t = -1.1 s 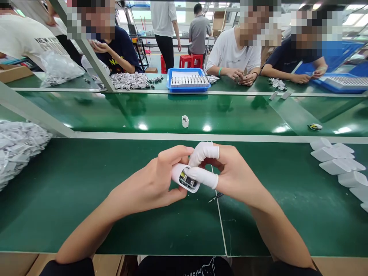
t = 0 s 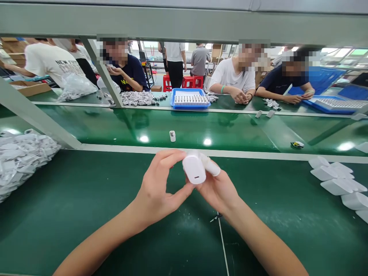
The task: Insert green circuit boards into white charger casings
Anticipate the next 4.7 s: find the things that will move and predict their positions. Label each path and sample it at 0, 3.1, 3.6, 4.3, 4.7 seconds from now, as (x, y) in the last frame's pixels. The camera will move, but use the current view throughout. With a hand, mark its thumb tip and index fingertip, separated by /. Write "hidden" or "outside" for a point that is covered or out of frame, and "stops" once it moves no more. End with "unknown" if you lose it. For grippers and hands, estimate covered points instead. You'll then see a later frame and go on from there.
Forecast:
white charger casing with circuit board inside: (194, 169) (161, 139) stops
white charger casing: hidden (173, 210) (170, 195) (186, 200) (214, 200)
green circuit board: (297, 144) hidden (223, 176) (230, 185) (229, 164)
left hand: (189, 177)/(191, 156) (168, 206)/(179, 201) (175, 197)/(176, 190) (194, 209)/(192, 180) (224, 219)/(230, 188)

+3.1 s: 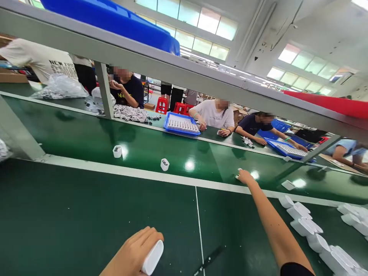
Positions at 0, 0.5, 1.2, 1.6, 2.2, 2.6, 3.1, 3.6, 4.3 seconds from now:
white charger casing: (152, 258) (151, 236) (186, 252) (211, 250) (196, 250) (194, 249) (190, 240) (190, 225) (188, 218)
green circuit board: hidden (208, 210) (231, 235) (227, 207) outside (199, 274) (197, 259) (187, 226) (187, 217)
left hand: (146, 251)/(161, 244) (158, 239)/(159, 228) (192, 264)/(197, 228) (222, 275)/(227, 235) (204, 270)/(207, 228) (199, 259)/(208, 225) (193, 253)/(205, 220) (198, 236)/(199, 206) (194, 221)/(200, 204)

